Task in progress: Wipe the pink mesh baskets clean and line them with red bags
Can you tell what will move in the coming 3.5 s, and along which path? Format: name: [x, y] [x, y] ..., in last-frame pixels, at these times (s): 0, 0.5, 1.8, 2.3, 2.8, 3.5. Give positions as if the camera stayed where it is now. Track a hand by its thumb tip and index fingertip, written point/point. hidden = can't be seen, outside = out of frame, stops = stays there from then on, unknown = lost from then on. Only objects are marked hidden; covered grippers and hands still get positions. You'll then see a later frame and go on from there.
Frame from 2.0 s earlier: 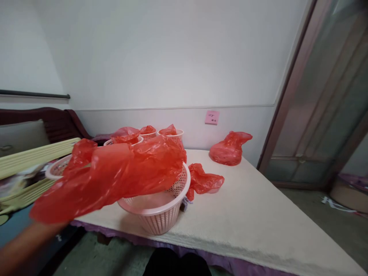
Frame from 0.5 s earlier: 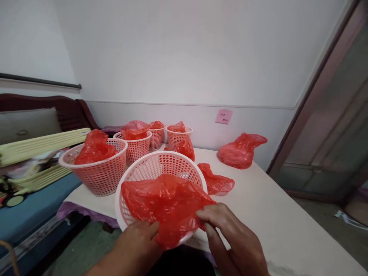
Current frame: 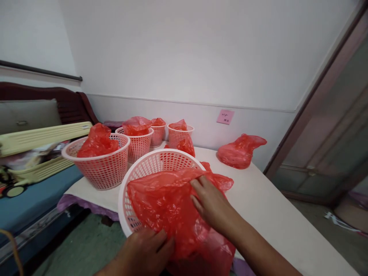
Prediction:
red plastic bag: [175, 215] [179, 213] [175, 225] [168, 222] [180, 215] [197, 215]
pink mesh basket: [162, 199] [164, 203] [158, 214] [150, 217] [164, 211] [185, 211]
left hand: [165, 246]/[168, 252] [164, 255]/[166, 259] unknown
right hand: [194, 196]/[188, 191] [205, 184]/[200, 176] [201, 188]/[193, 181] [197, 193]/[186, 184] [205, 186]/[192, 176] [224, 179]/[213, 174]

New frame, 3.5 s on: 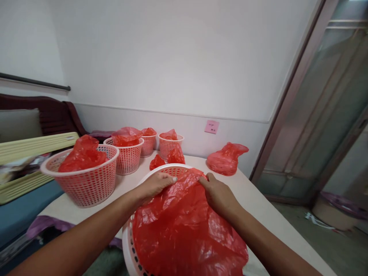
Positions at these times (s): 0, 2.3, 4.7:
red plastic bag: [185, 226] [189, 217] [187, 212]
pink mesh basket: [175, 224] [180, 220] [180, 215]
right hand: [209, 188]/[199, 183] [210, 182]/[203, 175] [208, 179]/[203, 174]

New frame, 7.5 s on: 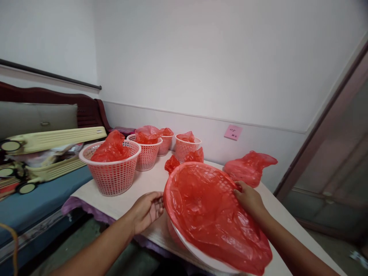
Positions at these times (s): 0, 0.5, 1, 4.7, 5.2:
red plastic bag: [213, 215] [209, 208] [203, 204] [188, 205] [196, 205]
pink mesh basket: [204, 219] [202, 212] [199, 210] [187, 208] [195, 210]
left hand: [163, 194]/[165, 195] [168, 200]/[168, 200] [164, 201]/[167, 200] [153, 200]/[154, 192] [164, 211]/[163, 205]
right hand: [235, 188]/[232, 184] [235, 189]/[231, 184] [231, 189]/[228, 185] [232, 219]/[229, 225] unknown

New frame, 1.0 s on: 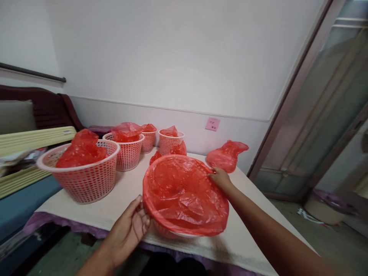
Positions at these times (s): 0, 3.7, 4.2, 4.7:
red plastic bag: [184, 195] [169, 198] [177, 198] [179, 200]
pink mesh basket: [181, 201] [169, 202] [176, 203] [180, 205]
left hand: [145, 199]/[147, 198] [132, 200]/[134, 192] [144, 209]/[143, 203] [151, 223]/[147, 218]
right hand: [210, 176]/[208, 174] [210, 204]/[208, 210] unknown

